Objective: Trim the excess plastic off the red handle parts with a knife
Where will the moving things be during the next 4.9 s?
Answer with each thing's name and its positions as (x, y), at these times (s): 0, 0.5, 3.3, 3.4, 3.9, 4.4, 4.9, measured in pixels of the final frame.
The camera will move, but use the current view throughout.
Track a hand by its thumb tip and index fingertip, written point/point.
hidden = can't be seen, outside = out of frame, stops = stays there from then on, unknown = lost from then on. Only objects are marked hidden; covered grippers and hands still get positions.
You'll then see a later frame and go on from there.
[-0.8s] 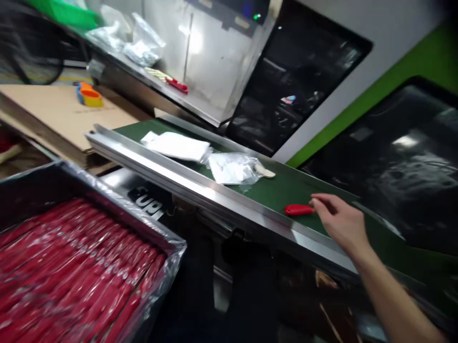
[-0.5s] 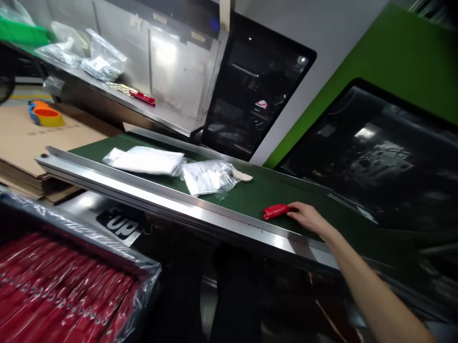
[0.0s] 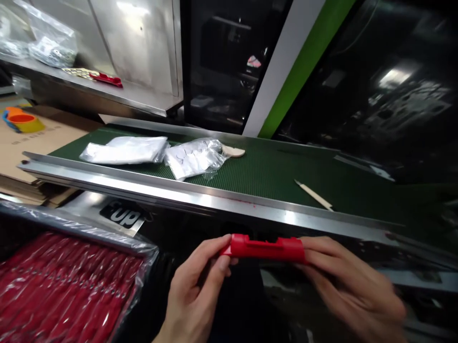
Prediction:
red plastic handle part: (265, 249) (268, 269) (173, 266) (170, 263) (191, 279) (263, 283) (235, 311)
small clear plastic sleeve: hidden hidden (203, 171) (195, 199) (213, 266) (216, 278) (220, 274)
left hand: (227, 257)/(231, 234) (233, 299)/(237, 269) (182, 270)/(180, 251) (185, 260)/(176, 242) (203, 277)/(191, 260) (208, 276)/(203, 270) (215, 287)/(216, 290)
right hand: (306, 267)/(296, 260) (297, 282)/(293, 278) (208, 175)/(215, 182) (203, 199)/(212, 210) (227, 272)/(228, 269) (294, 325)/(294, 317) outside/(251, 342)

